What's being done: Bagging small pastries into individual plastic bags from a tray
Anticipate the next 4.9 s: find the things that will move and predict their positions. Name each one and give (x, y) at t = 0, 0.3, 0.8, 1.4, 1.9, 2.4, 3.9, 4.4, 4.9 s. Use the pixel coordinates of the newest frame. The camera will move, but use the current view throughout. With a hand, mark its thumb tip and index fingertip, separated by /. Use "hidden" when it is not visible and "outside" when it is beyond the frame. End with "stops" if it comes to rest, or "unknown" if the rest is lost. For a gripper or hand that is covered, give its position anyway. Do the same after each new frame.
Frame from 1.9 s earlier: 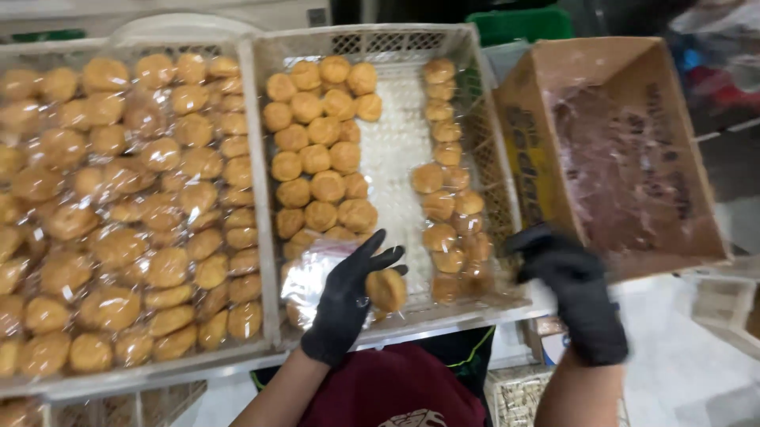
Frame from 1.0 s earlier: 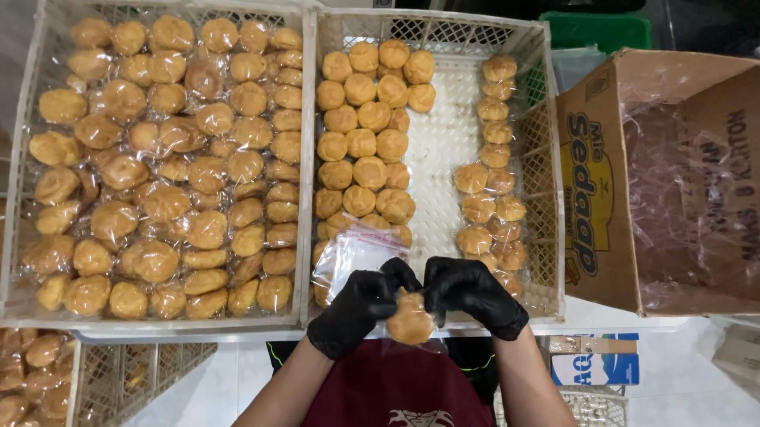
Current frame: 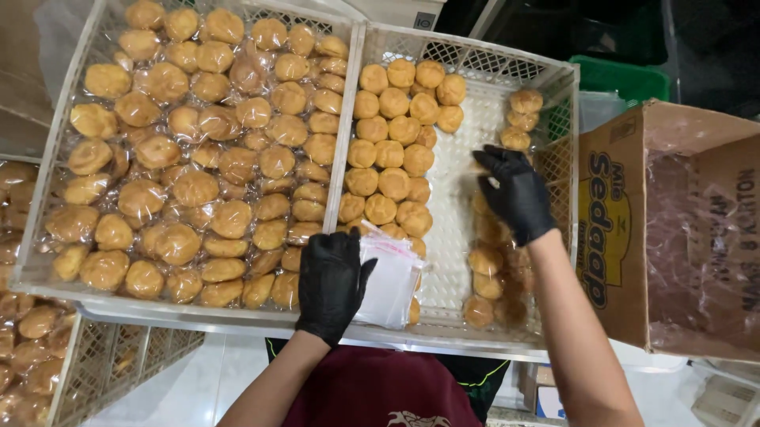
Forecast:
round golden pastry: (449, 117) (449, 117) (450, 124) (446, 198) (430, 244) (425, 262) (416, 280) (414, 289) (440, 306)
small clear plastic bag: (387, 282) (387, 282) (387, 282) (374, 288) (399, 273) (405, 282) (411, 285) (412, 293) (442, 307)
left hand: (374, 258)/(359, 232) (367, 267)/(367, 250) (363, 267)/(372, 260) (357, 251)/(357, 239) (406, 275)/(414, 258) (401, 277)/(417, 266) (427, 297)/(424, 254) (438, 303)/(437, 262) (458, 292)/(459, 255)
right hand: (471, 192)/(471, 163) (473, 149)/(478, 140) (444, 137)/(457, 115) (440, 215)/(446, 173) (434, 249)/(454, 244) (439, 254)/(435, 249) (437, 280)/(424, 264) (436, 292)/(421, 280) (458, 262)/(467, 260)

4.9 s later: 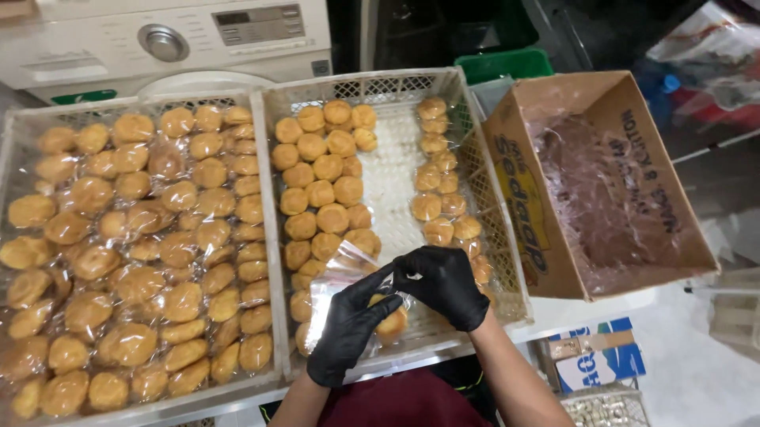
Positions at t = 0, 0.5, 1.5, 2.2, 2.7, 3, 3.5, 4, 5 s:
round golden pastry: (388, 318) (393, 309) (391, 330) hidden hidden hidden (409, 166) stops
round golden pastry: (365, 139) (365, 139) (365, 139) (365, 139) (357, 140) (368, 132) (404, 263) (386, 262) (365, 283)
small clear plastic bag: (387, 318) (393, 312) (391, 334) hidden hidden hidden (409, 166) stops
small clear plastic bag: (330, 291) (330, 291) (330, 291) (330, 291) (330, 291) (330, 291) (330, 291) (330, 326) (335, 313)
left hand: (400, 299)/(394, 264) (392, 293)/(385, 253) (369, 306)/(364, 298) (295, 289)/(288, 285) (333, 298)/(309, 268) (308, 299)/(306, 269) (306, 302)/(319, 281) (308, 300)/(306, 282) (355, 318)/(337, 285)
right hand: (391, 271)/(398, 268) (620, 208)/(617, 185) (399, 303)/(391, 301) (404, 180)/(404, 171) (352, 155)/(361, 128) (365, 139)/(366, 135) (400, 269)/(393, 243) (379, 270)/(388, 242) (372, 295)/(369, 269)

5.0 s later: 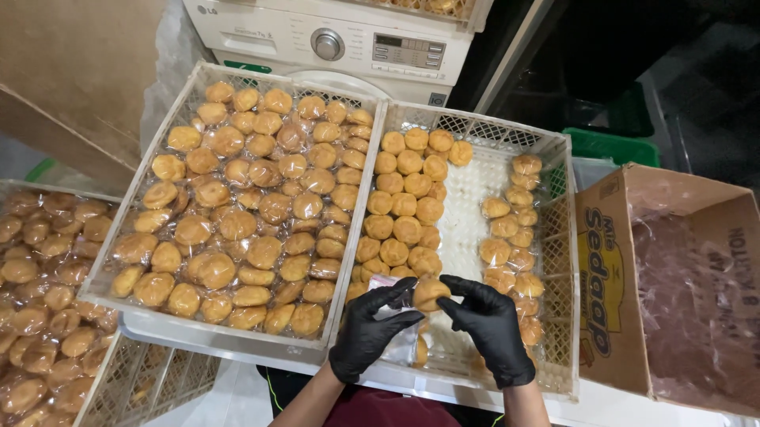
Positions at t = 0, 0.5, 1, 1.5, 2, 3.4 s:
round golden pastry: (431, 294) (428, 296) (431, 304) (432, 316) (428, 315) (448, 322)
small clear plastic bag: (401, 307) (405, 311) (410, 313) (421, 323) (419, 319) (436, 332)
left hand: (420, 318)/(413, 284) (419, 313)/(413, 291) (430, 323)/(426, 290) (445, 329)/(447, 301) (429, 307)/(433, 283) (442, 311)/(448, 278)
right hand: (440, 304)/(443, 281) (440, 313)/(443, 290) (443, 321)/(443, 300) (446, 325)/(441, 321) (439, 299)/(435, 289) (696, 304)/(694, 294)

